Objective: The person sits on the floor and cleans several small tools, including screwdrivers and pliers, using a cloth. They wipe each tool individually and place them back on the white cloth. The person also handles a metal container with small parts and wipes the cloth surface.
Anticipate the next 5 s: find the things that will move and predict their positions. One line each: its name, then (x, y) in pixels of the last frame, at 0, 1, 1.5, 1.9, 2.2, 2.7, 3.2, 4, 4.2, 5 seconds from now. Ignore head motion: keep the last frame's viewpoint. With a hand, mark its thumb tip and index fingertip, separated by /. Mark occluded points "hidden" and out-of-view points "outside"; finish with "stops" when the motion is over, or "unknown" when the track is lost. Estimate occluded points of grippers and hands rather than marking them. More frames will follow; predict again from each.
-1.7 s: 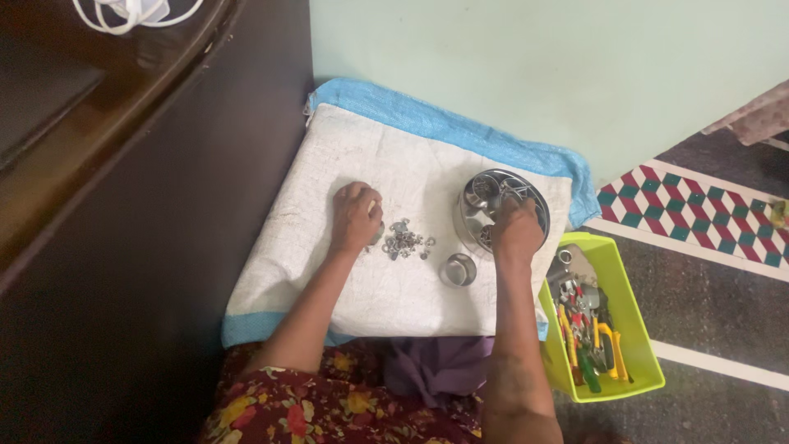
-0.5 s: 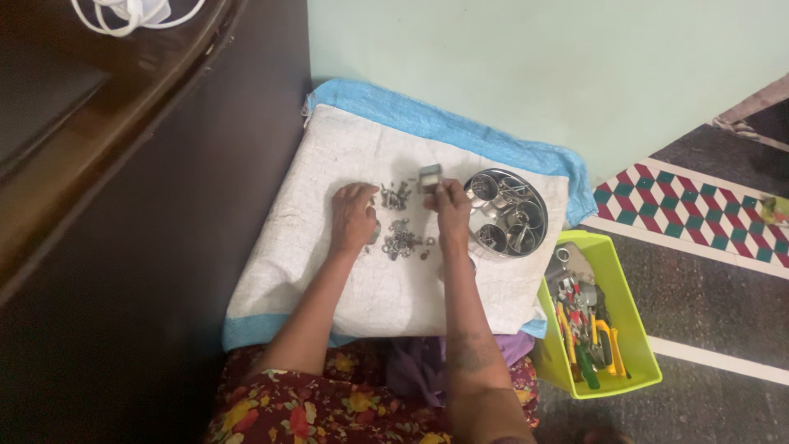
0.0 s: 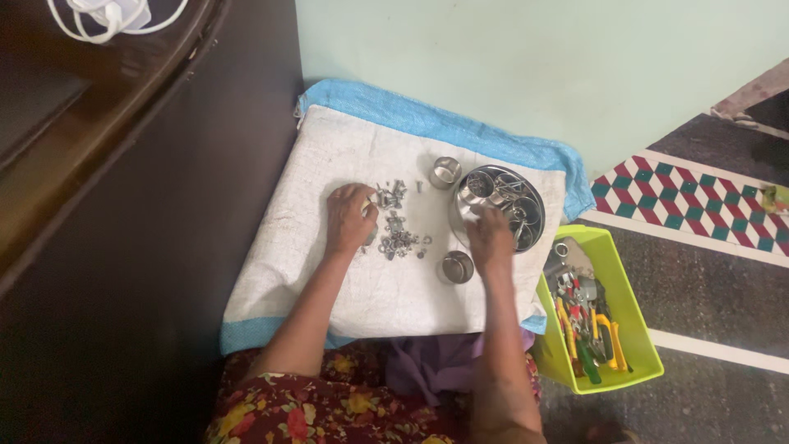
small steel cup: (457, 266) (457, 266) (457, 266) (457, 266) (457, 266) (457, 266) (457, 266) (457, 266) (457, 266) (451, 238)
small steel cup: (497, 227) (497, 227) (497, 227) (469, 229) (451, 231) (432, 233) (465, 220) (489, 249) (495, 245) (495, 245)
round steel tin: (498, 210) (512, 195) stops
right hand: (469, 224)/(471, 208) (427, 243)/(428, 234) (404, 231)/(409, 206) (485, 208)/(489, 205) (504, 201)/(507, 202) (443, 220)/(437, 228) (475, 216)/(468, 213) (484, 236)/(485, 226) (455, 219)/(456, 205) (456, 228)/(458, 227)

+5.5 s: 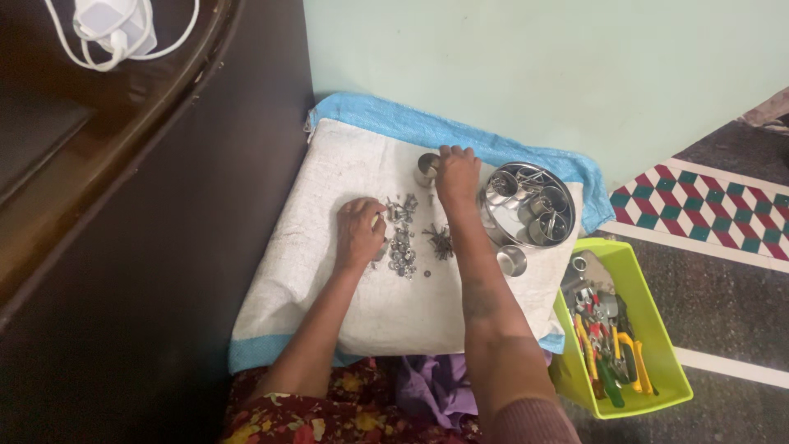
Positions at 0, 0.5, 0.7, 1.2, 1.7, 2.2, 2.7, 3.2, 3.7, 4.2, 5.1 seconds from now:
small steel cup: (499, 187) (499, 187) (499, 187) (499, 187) (503, 191) (505, 190) (462, 175) (397, 177) (388, 176) (413, 214) (463, 292)
left hand: (380, 218)/(381, 208) (380, 219)/(381, 205) (379, 220)/(380, 197) (382, 221)/(385, 202) (381, 220)/(382, 198) (406, 201)/(397, 181) (403, 224)/(405, 209) (399, 220)/(397, 211) (400, 222)/(399, 214) (399, 221)/(401, 210) (399, 225)/(404, 216)
right hand: (443, 159)/(441, 153) (428, 200)/(425, 189) (411, 215)/(407, 195) (449, 208)/(439, 188) (496, 203)/(503, 195) (504, 193)/(514, 185) (454, 183)/(473, 161) (396, 191)/(396, 157) (401, 178)/(386, 157) (440, 177)/(437, 150) (484, 297)/(472, 278)

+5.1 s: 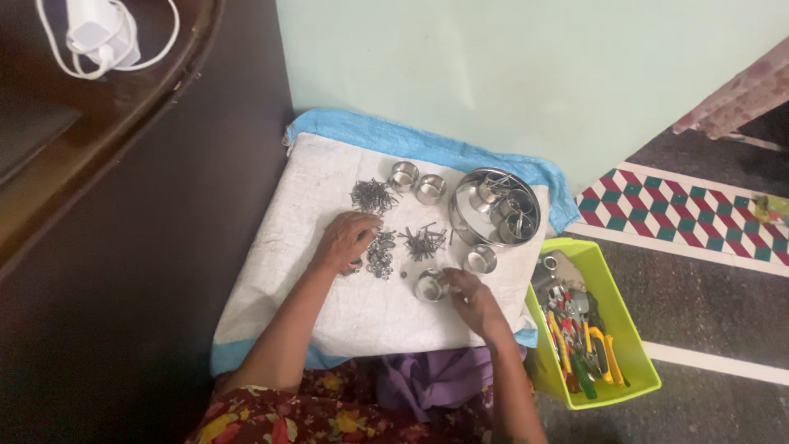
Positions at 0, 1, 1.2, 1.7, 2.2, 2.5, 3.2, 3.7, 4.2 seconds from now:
small steel cup of long nails: (486, 195) (484, 195) (490, 194) (442, 274) (399, 282) (343, 268) (335, 260) (351, 262) (356, 250)
pink checked rag: (351, 265) (349, 262) (349, 263) (349, 274) (274, 217) (278, 228) stops
left hand: (372, 231)/(377, 223) (373, 225)/(373, 222) (372, 226)/(372, 223) (366, 239)/(366, 216) (302, 230)/(303, 221) (329, 238)/(332, 225) (326, 240)/(332, 232) (342, 227)/(357, 233) (338, 237)/(347, 224)
right hand: (454, 296)/(443, 279) (489, 191)/(489, 191) (492, 195)/(492, 196) (447, 297)/(443, 293) (407, 304)/(399, 298) (352, 291)/(348, 282) (376, 249)/(375, 234) (340, 277)/(353, 247) (347, 265)/(365, 226)

